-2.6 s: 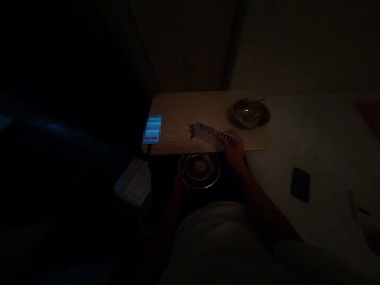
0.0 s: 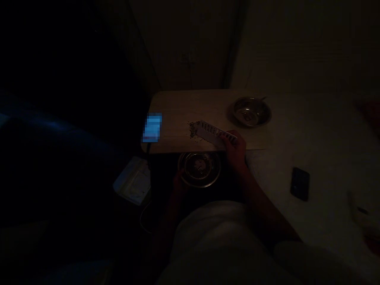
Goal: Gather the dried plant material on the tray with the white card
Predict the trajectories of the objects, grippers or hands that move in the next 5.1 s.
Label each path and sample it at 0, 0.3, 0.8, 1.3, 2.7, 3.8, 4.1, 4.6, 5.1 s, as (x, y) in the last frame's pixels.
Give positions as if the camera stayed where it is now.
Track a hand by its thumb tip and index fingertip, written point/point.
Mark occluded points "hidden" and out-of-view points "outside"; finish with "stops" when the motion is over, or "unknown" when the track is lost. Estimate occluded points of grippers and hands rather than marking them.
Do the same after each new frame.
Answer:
white slotted card: (216, 135) (215, 135) (214, 135) (215, 135) (217, 135) (230, 137) stops
right hand: (223, 136)/(223, 138) (222, 136)/(222, 138) (221, 137)/(221, 138) (221, 137)/(221, 138) (223, 136)/(223, 138) (233, 135)/(237, 135) stops

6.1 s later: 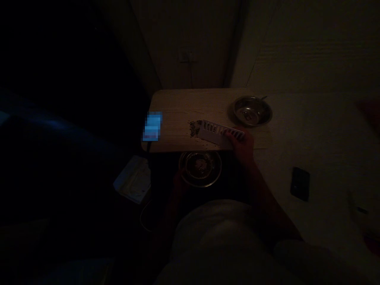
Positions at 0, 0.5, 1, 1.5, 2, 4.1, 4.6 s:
white slotted card: (221, 134) (217, 135) (213, 137) (209, 142) (208, 143) (200, 121) (200, 123)
pile of dried plant material: (195, 129) (195, 129) (200, 127) (202, 128) (202, 128) (203, 134) (203, 134)
right hand: (226, 134)/(228, 135) (224, 136)/(224, 137) (220, 138)/(220, 138) (215, 141)/(215, 142) (214, 142)/(215, 143) (204, 117)/(204, 118) (205, 119)/(205, 120)

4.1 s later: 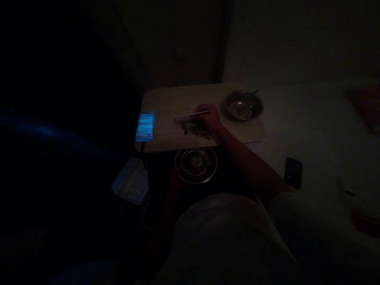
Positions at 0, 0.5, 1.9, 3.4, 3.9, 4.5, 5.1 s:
white slotted card: (192, 118) (191, 120) (192, 123) (192, 123) (195, 114) (200, 112) (198, 119)
right hand: (195, 114)/(195, 115) (196, 116)/(196, 116) (197, 121)/(196, 121) (197, 118)/(196, 119) (202, 110)/(201, 111) (204, 111)/(205, 110) (203, 115)/(204, 116)

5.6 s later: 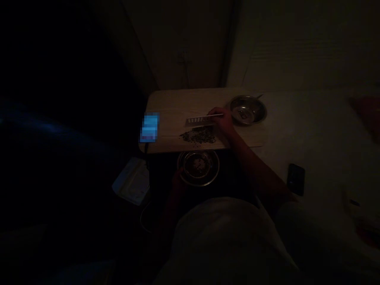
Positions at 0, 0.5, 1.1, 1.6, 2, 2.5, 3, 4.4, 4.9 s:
white slotted card: (203, 121) (212, 131) (218, 138) (217, 138) (216, 140) stops
right hand: (210, 117)/(210, 117) (220, 131)/(220, 128) (224, 138)/(226, 135) (222, 139)/(223, 136) (221, 139)/(221, 137) stops

